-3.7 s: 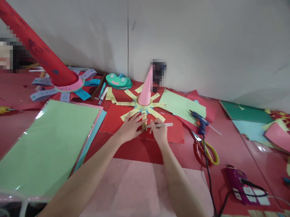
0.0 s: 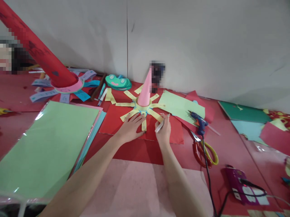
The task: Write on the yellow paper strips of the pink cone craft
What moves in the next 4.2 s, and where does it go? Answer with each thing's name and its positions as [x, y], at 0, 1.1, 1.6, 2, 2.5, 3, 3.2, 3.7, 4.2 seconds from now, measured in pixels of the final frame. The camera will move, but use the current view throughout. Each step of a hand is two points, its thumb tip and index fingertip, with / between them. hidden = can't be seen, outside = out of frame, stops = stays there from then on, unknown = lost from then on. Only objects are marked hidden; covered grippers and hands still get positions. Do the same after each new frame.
white pen: [160, 125] [164, 126] [164, 129] [159, 129] [158, 130] [153, 135] [154, 133] [159, 128] [156, 130]
left hand: [144, 131]/[147, 118] [144, 125]/[146, 117] [145, 126]/[145, 123] [143, 124]/[145, 121] [141, 121]/[142, 116] [137, 120]/[142, 116] [139, 120]/[142, 116] [135, 118]/[140, 112] [124, 110]/[128, 107]
right hand: [158, 122]/[160, 115] [163, 118]/[161, 116] [162, 119]/[161, 116] [155, 122]/[153, 118] [153, 122]/[150, 119] [145, 126]/[141, 125] [148, 126]/[143, 126] [153, 121]/[151, 120] [152, 125]/[149, 120]

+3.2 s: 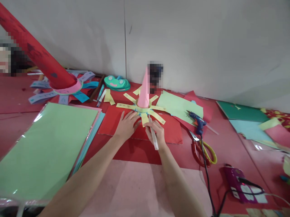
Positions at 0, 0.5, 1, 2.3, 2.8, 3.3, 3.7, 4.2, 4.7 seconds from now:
white pen: [153, 133] [158, 128] [155, 130] [152, 129] [153, 129] [152, 129] [165, 126] [161, 125] [159, 125]
left hand: [137, 120]/[141, 117] [134, 118]/[138, 113] [123, 110]/[127, 108] [141, 128]/[143, 119] [142, 126]/[144, 119] [141, 126]/[145, 118] [143, 130]/[145, 118] stops
right hand: [147, 126]/[142, 126] [152, 121]/[150, 120] [151, 125]/[147, 121] [148, 123]/[145, 120] [148, 124]/[145, 120] [148, 123]/[145, 120] [157, 117]/[150, 120] [148, 120]/[153, 126] [147, 121]/[152, 127]

